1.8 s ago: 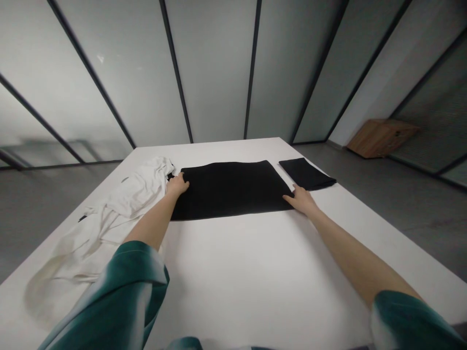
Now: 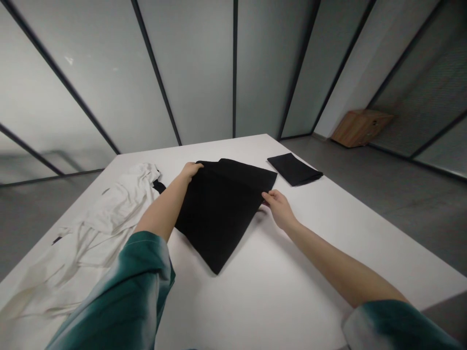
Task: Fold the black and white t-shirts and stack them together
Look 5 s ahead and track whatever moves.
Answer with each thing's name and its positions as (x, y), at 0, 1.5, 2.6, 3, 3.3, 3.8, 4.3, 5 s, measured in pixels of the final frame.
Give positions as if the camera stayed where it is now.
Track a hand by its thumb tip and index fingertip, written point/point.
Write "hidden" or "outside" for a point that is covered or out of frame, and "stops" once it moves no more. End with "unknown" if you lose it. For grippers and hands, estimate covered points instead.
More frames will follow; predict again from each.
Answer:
black t-shirt: (225, 199) (216, 137) (220, 188) (213, 199) (216, 199) (215, 203) (216, 204) (218, 200)
left hand: (204, 167)/(202, 169) (165, 114)/(161, 105) (188, 214)/(192, 200) (172, 199)/(170, 202) (193, 207)/(183, 194) (193, 207)/(184, 194) (192, 205)/(184, 201) (190, 200)/(181, 190)
right hand: (261, 192)/(267, 197) (273, 112)/(276, 114) (257, 193)/(252, 190) (243, 197)/(240, 200) (246, 198)/(246, 195) (241, 203)/(240, 198) unknown

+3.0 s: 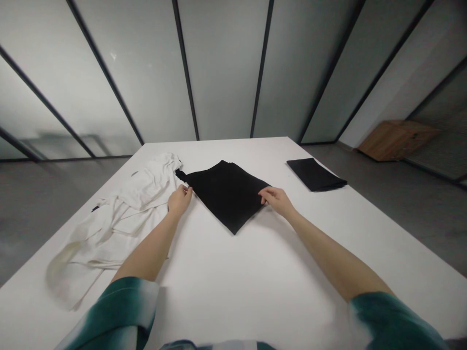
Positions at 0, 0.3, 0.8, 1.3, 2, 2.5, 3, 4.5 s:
left hand: (191, 188)/(189, 191) (210, 198)/(202, 185) (209, 198)/(202, 186) (209, 197)/(202, 192) (208, 192)/(200, 181) (209, 196)/(203, 191) (216, 181)/(214, 177) (205, 193)/(201, 191)

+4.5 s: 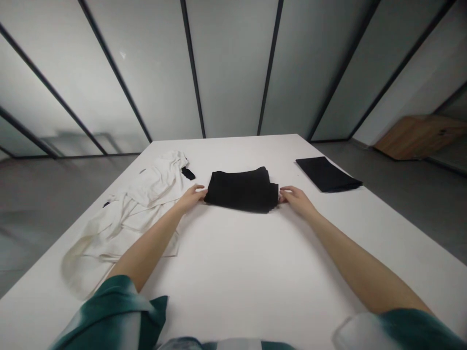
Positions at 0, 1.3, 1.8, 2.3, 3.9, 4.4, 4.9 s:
black t-shirt: (241, 190) (243, 188) (241, 187) (239, 187) hidden (327, 169) (329, 169)
left hand: (210, 191)/(206, 189) (228, 182)/(227, 172) (223, 189)/(220, 181) (218, 185)/(213, 187) (213, 182)/(213, 182) (214, 183)/(213, 182) (217, 186)/(215, 185)
right hand: (276, 191)/(277, 191) (257, 176)/(254, 173) (258, 187)/(259, 178) (255, 188)/(262, 187) unknown

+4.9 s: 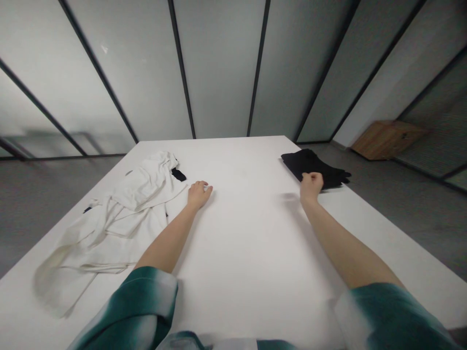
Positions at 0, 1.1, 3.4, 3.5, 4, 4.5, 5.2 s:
white t-shirt: (135, 187) (135, 187) (221, 210) (220, 212) (220, 210) (227, 187) (229, 188)
left hand: (210, 187)/(208, 186) (211, 193)/(208, 186) (199, 174)/(200, 180) (200, 183)/(199, 188) (193, 183)/(196, 183) (211, 162)/(205, 146) (217, 201)/(205, 199)
right hand: (304, 174)/(306, 176) (259, 192)/(256, 187) (263, 188)/(263, 186) (261, 188)/(264, 185) (272, 180)/(271, 179) unknown

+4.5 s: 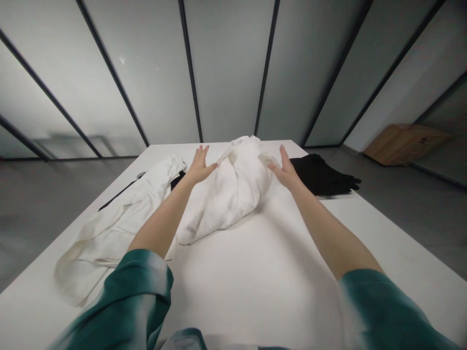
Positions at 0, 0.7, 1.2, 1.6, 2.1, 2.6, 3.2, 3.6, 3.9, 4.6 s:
white t-shirt: (232, 190) (234, 191) (238, 187) (238, 185) (237, 185) (240, 188) (235, 207) (238, 205) (241, 206) (239, 211)
left hand: (217, 165)/(211, 150) (222, 203)/(211, 201) (232, 204)/(229, 204) (221, 186)/(219, 193) (222, 194)/(217, 178) (210, 183)/(209, 181) (203, 181)/(201, 176) (225, 202)/(218, 192) (230, 204)/(220, 199) (218, 191)/(214, 188)

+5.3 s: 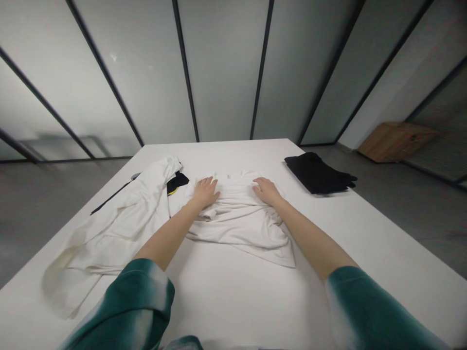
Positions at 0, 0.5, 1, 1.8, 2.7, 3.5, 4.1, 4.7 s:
left hand: (219, 192)/(216, 181) (222, 197)/(219, 190) (222, 197)/(219, 190) (222, 197)/(219, 189) (224, 195)/(219, 185) (211, 170)/(209, 169) (219, 198)/(215, 187) (217, 211)/(213, 201)
right hand: (254, 187)/(252, 181) (284, 174)/(278, 178) (302, 166)/(297, 166) (259, 180)/(260, 179) (276, 190)/(274, 191) (262, 171)/(263, 170) (254, 200)/(257, 189) (262, 212)/(262, 199)

